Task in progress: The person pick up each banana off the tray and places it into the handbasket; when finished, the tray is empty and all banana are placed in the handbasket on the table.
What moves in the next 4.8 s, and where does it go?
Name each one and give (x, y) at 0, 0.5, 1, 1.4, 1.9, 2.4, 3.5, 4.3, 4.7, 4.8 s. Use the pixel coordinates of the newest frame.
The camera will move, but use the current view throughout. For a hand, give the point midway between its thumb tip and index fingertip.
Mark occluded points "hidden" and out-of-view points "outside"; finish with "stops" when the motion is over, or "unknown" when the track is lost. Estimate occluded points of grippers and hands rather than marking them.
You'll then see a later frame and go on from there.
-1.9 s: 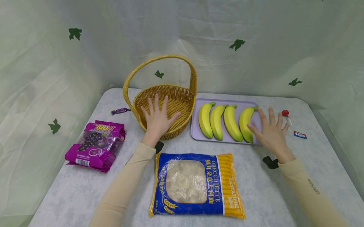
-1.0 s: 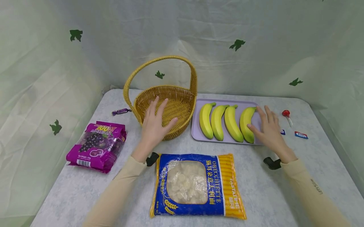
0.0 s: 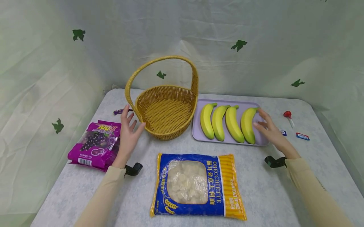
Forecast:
yellow banana: (246, 124) (246, 124) (246, 124) (245, 122) (221, 115) (184, 115) (152, 116) (153, 120) stops
right hand: (251, 116) (246, 118) (241, 121) (238, 119) (215, 114) (177, 115) (144, 119) (153, 113) (184, 100) (190, 99)

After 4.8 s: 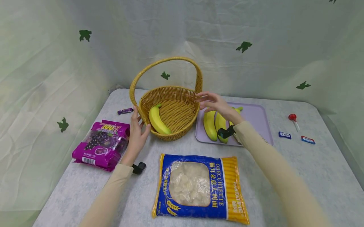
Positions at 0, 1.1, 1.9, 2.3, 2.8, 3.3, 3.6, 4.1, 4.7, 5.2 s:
yellow banana: (237, 113) (237, 113) (235, 125) (226, 120) (196, 117) (175, 109) (170, 107) (167, 115) stops
right hand: (194, 100) (234, 118) (228, 119) (219, 115) (188, 113) (167, 103) (163, 102) (159, 113) (159, 117) (165, 107)

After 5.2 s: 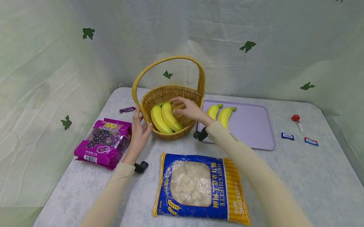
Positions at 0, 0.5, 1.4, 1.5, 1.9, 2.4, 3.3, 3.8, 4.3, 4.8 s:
yellow banana: (223, 122) (223, 122) (223, 122) (223, 122) (223, 124) (223, 118) (188, 113) (178, 109) (176, 109) (177, 112)
right hand: (167, 106) (205, 101) (225, 116) (222, 116) (216, 117) (216, 111) (181, 108) (170, 104) (167, 106) (169, 110)

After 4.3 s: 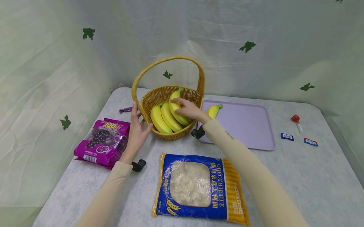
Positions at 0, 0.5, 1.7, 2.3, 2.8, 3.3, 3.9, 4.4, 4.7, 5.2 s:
yellow banana: (212, 114) (212, 114) (212, 114) (212, 114) (212, 114) (208, 123) (205, 115) (190, 112) (186, 108) (183, 104)
left hand: (139, 114) (140, 115) (149, 122) (150, 125) stops
right hand: (167, 106) (169, 110) (194, 103) (216, 112) (207, 116) (201, 118) (200, 111) (185, 111) (179, 107) (176, 103)

